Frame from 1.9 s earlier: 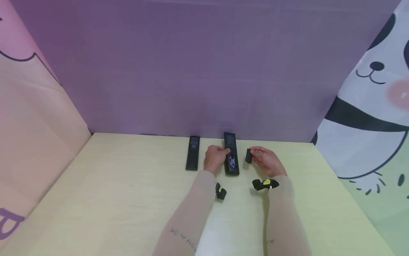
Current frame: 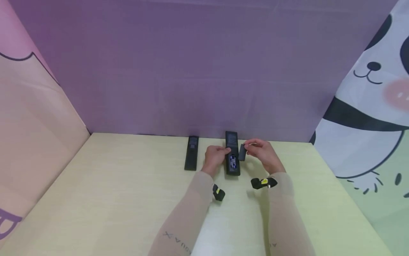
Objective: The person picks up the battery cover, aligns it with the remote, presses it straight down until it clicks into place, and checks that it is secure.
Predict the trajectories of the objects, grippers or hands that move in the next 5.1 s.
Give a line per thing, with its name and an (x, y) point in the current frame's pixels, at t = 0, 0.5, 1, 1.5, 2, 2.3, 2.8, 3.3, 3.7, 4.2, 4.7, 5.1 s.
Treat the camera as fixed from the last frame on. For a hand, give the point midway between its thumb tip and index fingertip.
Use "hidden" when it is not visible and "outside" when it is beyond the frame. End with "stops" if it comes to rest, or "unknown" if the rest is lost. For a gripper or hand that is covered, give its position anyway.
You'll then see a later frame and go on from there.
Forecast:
black battery cover: (242, 152) (238, 154) (236, 157) (235, 159) stops
right hand: (246, 145) (243, 147) (240, 149) (239, 151) (238, 152) (237, 152) (237, 153) (237, 154) (236, 154) (237, 153) (238, 149) (238, 148)

